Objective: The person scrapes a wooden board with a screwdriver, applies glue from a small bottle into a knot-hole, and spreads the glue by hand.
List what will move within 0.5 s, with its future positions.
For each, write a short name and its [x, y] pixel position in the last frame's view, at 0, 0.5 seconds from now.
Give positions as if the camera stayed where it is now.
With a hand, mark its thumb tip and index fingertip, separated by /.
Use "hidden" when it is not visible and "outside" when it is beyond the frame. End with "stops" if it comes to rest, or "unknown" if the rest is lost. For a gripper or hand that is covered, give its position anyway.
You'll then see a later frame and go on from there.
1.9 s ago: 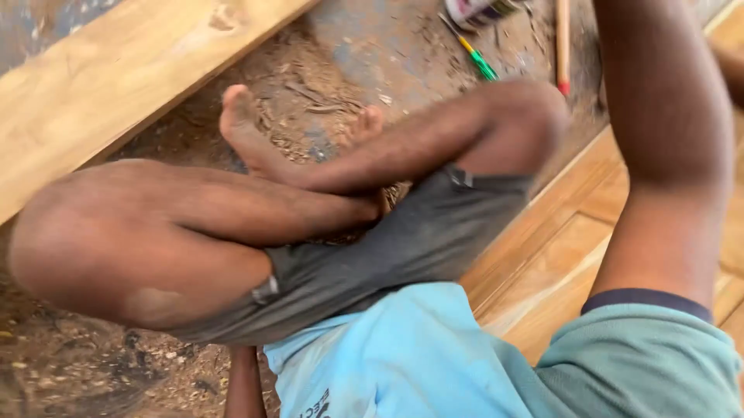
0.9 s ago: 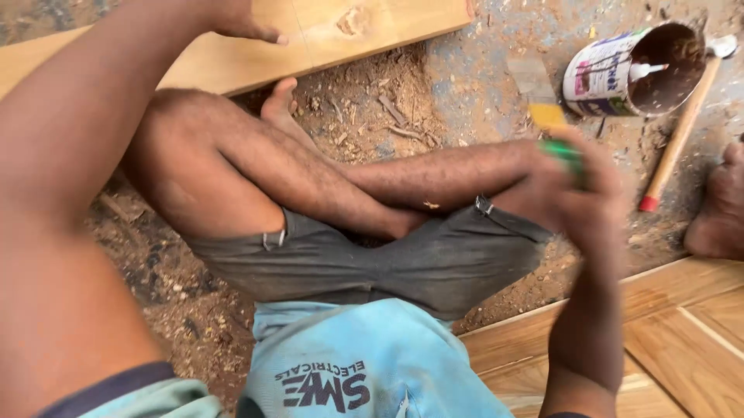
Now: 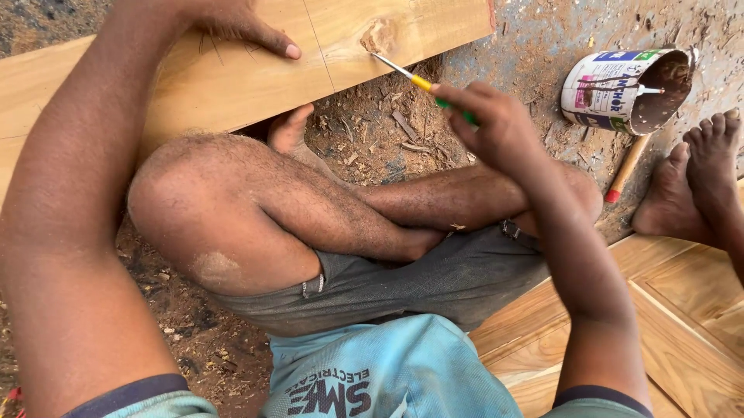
green and yellow screwdriver: [428, 87] [418, 71]
right hand: [445, 112]/[432, 95] [437, 96]/[428, 81]

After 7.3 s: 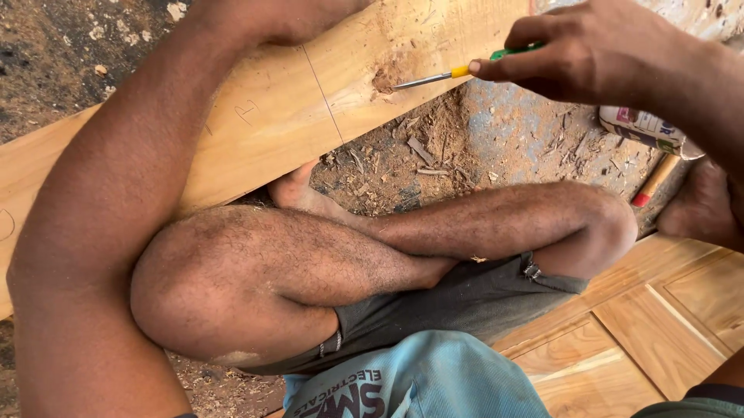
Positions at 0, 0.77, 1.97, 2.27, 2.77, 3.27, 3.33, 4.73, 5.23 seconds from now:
green and yellow screwdriver: [471, 69] [418, 119] [453, 74] [421, 106] [397, 133] [420, 147] [433, 134] [493, 111] [552, 138]
left hand: [357, 6]/[340, 2] [360, 10]/[341, 8] [364, 3]/[340, 5] [363, 5]/[342, 9] [359, 5]/[340, 8] [356, 7]/[341, 9] [355, 7]/[340, 11] [350, 23]/[341, 24] unknown
right hand: [519, 77]/[479, 73] [430, 142]/[420, 116] [475, 93]/[448, 76] [438, 124]/[423, 103] [403, 164]/[406, 123] [428, 168]/[426, 128] [443, 158]/[433, 124] [483, 141]/[483, 126] [546, 165]/[563, 132]

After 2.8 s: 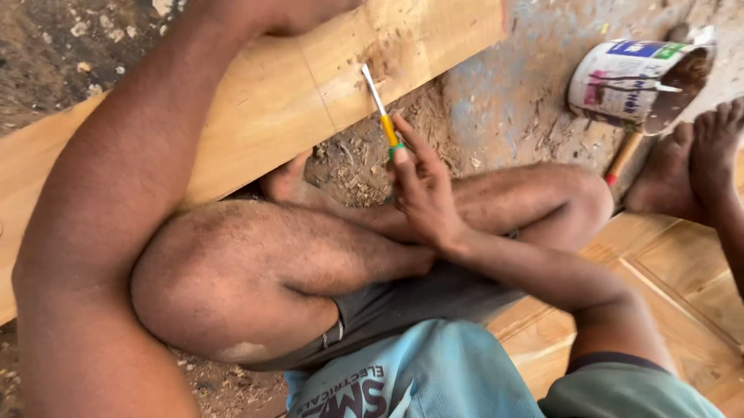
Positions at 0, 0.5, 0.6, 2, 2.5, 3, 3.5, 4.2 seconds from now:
green and yellow screwdriver: [389, 130] [411, 142] [422, 130] [476, 107] [531, 130] [513, 125] [481, 132] [448, 38]
left hand: [350, 9]/[331, 13] [348, 10]/[331, 13] [346, 11]/[331, 15] [342, 26]/[332, 27] unknown
right hand: [397, 159]/[397, 121] [421, 162]/[415, 125] [433, 152]/[422, 120] [469, 135]/[467, 121] [527, 155]/[540, 123] [507, 150]/[510, 125] [475, 163]/[486, 130] [475, 50]/[447, 34]

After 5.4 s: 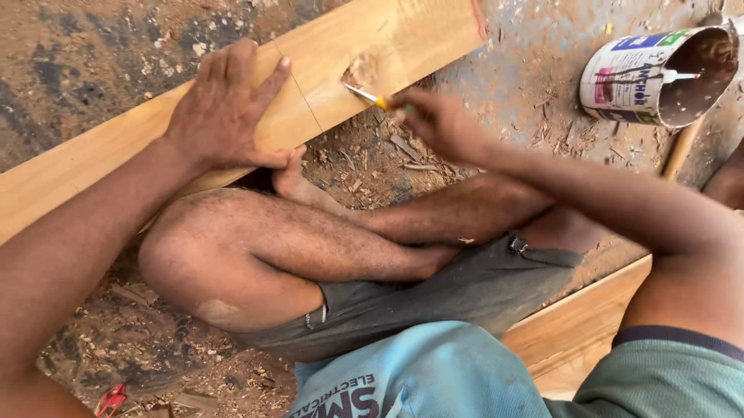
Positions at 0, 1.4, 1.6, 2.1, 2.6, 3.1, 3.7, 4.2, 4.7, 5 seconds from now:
green and yellow screwdriver: [385, 104] [408, 81] [398, 97] [421, 72] [407, 78] [395, 88] [394, 89] [420, 80] [401, 79] [369, 112]
left hand: [293, 164]/[280, 60] [302, 150]/[285, 68] [300, 149]/[286, 67] [298, 145]/[280, 65] [298, 147]/[282, 65] [298, 147]/[285, 65] [297, 145]/[281, 61] [295, 144]/[280, 61] [293, 152]/[275, 63] [293, 151]/[276, 63]
right hand: [393, 116]/[387, 104] [413, 99]/[393, 80] [395, 116]/[386, 86] [388, 97]/[418, 63] [402, 105]/[392, 79] [390, 113]/[380, 86] [375, 117]/[373, 87] [408, 109]/[391, 86] [401, 90]/[380, 74] [358, 136]/[364, 97]

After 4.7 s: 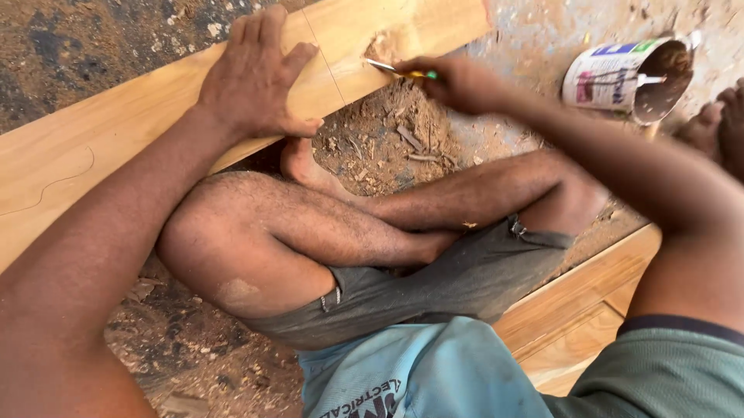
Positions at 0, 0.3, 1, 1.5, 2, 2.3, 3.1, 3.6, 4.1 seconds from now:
green and yellow screwdriver: [407, 73] [377, 104] [424, 62] [356, 94] [520, 152] [527, 147] [478, 123] stops
small glue bottle with white nozzle: [643, 79] [643, 79] [643, 79] [643, 79] [643, 79] [643, 79] [643, 79] [648, 67] [739, 65]
left hand: [314, 136]/[302, 44] [314, 134]/[303, 45] [318, 133]/[313, 49] [316, 131]/[306, 48] [330, 127]/[336, 50] [349, 99]/[350, 23] [368, 110]/[377, 54] [366, 111]/[378, 54] [432, 116]/[448, 45]
right hand: [420, 78]/[398, 62] [381, 120]/[384, 83] [427, 76]/[411, 65] [358, 102]/[379, 72] [514, 147]/[523, 124] [521, 131]/[527, 106] [541, 109]/[535, 91] [644, 73]/[661, 62] [732, 80]/outside

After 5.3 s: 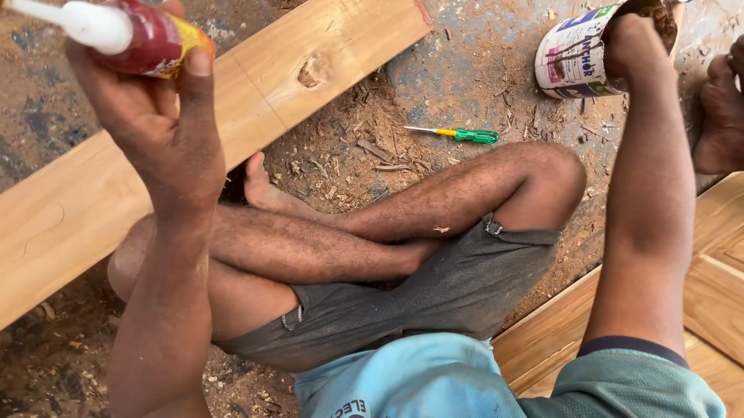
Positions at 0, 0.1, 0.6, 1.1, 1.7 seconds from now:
small glue bottle with white nozzle: [137, 37] [131, 36] [132, 55] [130, 67] hidden
left hand: [201, 67]/[101, 23] [198, 62]/[102, 22] [163, 48]/[119, 31] [137, 53]/[134, 59] [159, 52]/[141, 59]
right hand: [609, 50]/[608, 48] [617, 47]/[621, 39] [358, 53]/[361, 41] [306, 64]/[296, 63] [290, 81]/[294, 81]

